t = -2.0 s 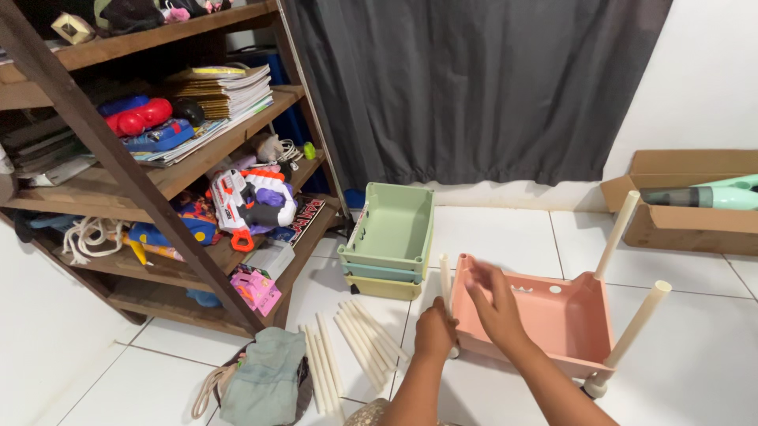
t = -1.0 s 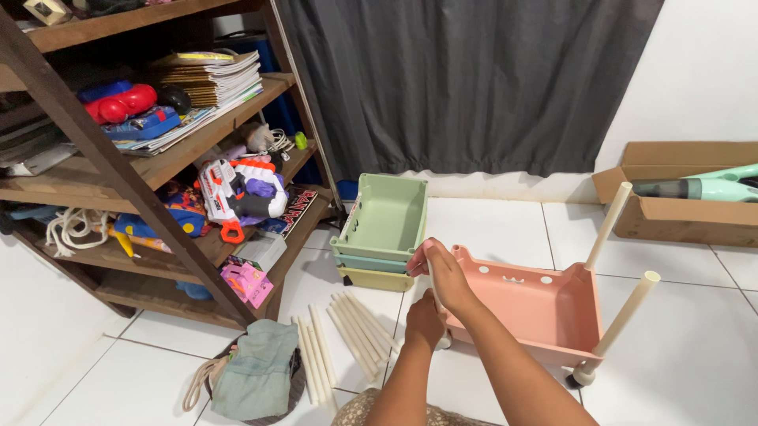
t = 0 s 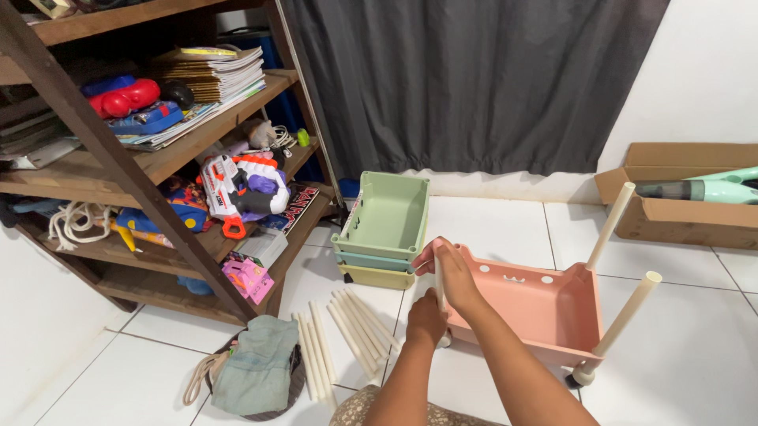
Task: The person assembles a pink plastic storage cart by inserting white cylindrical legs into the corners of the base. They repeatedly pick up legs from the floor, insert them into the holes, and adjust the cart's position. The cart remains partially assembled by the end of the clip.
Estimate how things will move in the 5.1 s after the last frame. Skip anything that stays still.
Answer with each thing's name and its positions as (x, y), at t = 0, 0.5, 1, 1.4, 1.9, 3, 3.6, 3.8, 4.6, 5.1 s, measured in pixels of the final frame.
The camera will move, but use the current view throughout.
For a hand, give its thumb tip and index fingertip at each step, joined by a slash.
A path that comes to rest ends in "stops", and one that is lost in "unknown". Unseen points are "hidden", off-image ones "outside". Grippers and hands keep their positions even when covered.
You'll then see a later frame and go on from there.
pink plastic cart base: (523, 312) (523, 312) (523, 312) (523, 312) (523, 312) (523, 312) (523, 312) (523, 312) (529, 338) (519, 361)
white cylindrical leg: (441, 292) (440, 292) (436, 291) (410, 279) (410, 279) (410, 279) (410, 279) (410, 279) (416, 313) (402, 347)
white cylindrical leg: hidden hidden hidden hidden (353, 309) (360, 309) (364, 246) (356, 235) (389, 231) (394, 230)
left hand: (447, 313)/(435, 300) (449, 311)/(438, 299) (448, 316)/(438, 301) (416, 299)/(412, 287) (354, 308)/(341, 298) (364, 305)/(354, 300) (377, 282)/(371, 287) (377, 268)/(379, 273) (401, 266)/(398, 265) (407, 265)/(402, 262)
right hand: (439, 241)/(426, 259) (436, 243)/(424, 260) (440, 242)/(424, 256) (414, 262)/(409, 250) (371, 337)/(367, 314) (384, 354)/(387, 332) (372, 294)/(377, 285) (396, 291)/(396, 263) (426, 284)/(420, 302) (413, 330)/(404, 348)

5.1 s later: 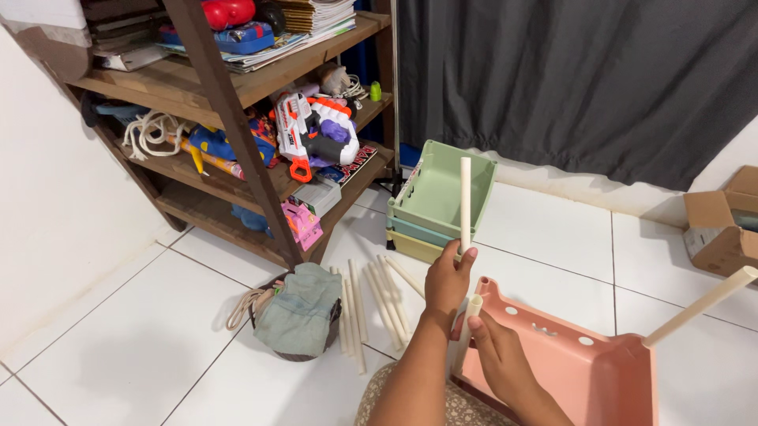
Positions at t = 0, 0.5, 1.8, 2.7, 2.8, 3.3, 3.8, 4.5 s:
white cylindrical leg: (467, 334) (469, 349) stops
white cylindrical leg: (465, 211) (468, 216) (489, 245) (492, 244) (493, 244) (483, 241) (491, 244) (491, 243)
left hand: (474, 250)/(465, 245) (480, 263)/(471, 243) (486, 276)/(483, 267) (483, 278)/(480, 268) stops
right hand: (477, 319)/(458, 333) (500, 291)/(515, 267) (469, 308)/(488, 285) (470, 308)/(489, 285) (470, 309)/(490, 286) (471, 308)/(489, 285) (471, 311)/(491, 285) (519, 250)/(511, 240)

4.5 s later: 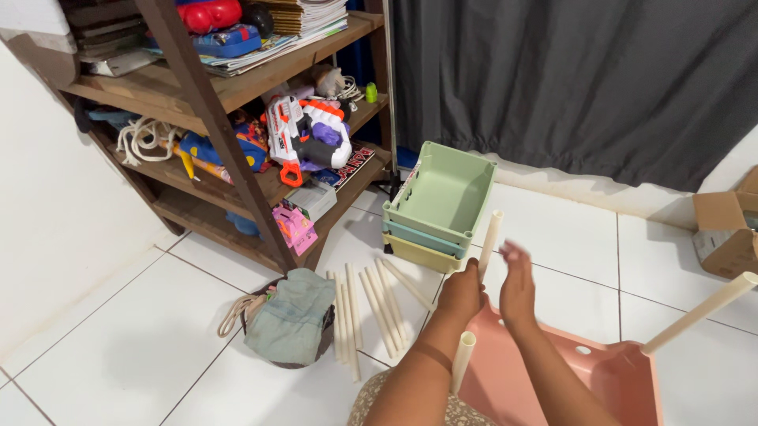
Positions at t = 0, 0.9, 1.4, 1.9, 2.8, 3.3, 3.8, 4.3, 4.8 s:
pink plastic cart base: (561, 381) (561, 381) (561, 381) (561, 381) (561, 381) (561, 381) (564, 395) (570, 351) (577, 350)
white cylindrical leg: (462, 361) (462, 361) (462, 361) (462, 361) (462, 361) (462, 361) (472, 357) (490, 311) (491, 306)
white cylindrical leg: (488, 248) (480, 254) (482, 256) (485, 255) (482, 256) (517, 220) stops
left hand: (481, 289)/(476, 272) (477, 290)/(470, 274) (478, 291)/(470, 276) (478, 292)/(471, 276) (479, 290)/(469, 279) (447, 266)/(469, 281) (477, 305)/(495, 306) (500, 261)/(520, 268) (500, 260)/(518, 269)
right hand: (515, 256)/(508, 246) (483, 209)/(476, 227) (489, 210)/(482, 227) (494, 211)/(485, 228) (490, 213)/(480, 225) (636, 270)/(649, 250) outside outside/(750, 327) outside

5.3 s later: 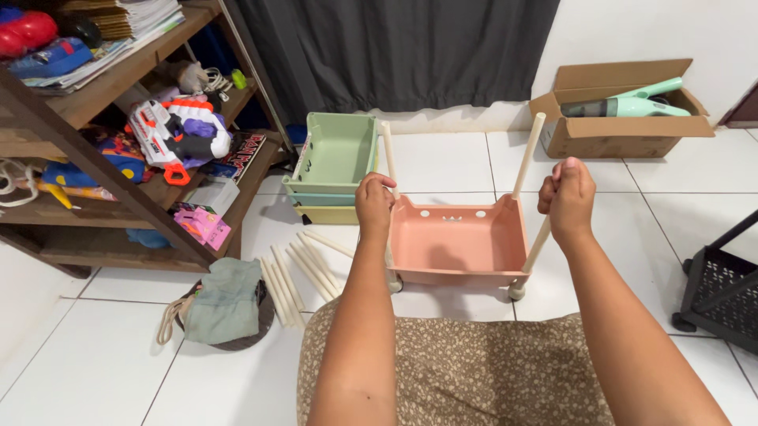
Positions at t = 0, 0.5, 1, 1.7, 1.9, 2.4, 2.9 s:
pink plastic cart base: (457, 243) (460, 246) (461, 236) (464, 228) (461, 228) stops
left hand: (376, 183)/(390, 187) (375, 184)/(388, 184) (378, 185)/(393, 188) (380, 181)/(395, 185) (379, 182)/(395, 187) (358, 179)/(370, 189) (364, 193)/(347, 178)
right hand: (573, 159)/(560, 179) (570, 162)/(555, 180) (579, 148)/(555, 157) (547, 118)/(541, 126) (548, 117)/(539, 127) (456, 90)/(454, 78) (368, 180)/(361, 175)

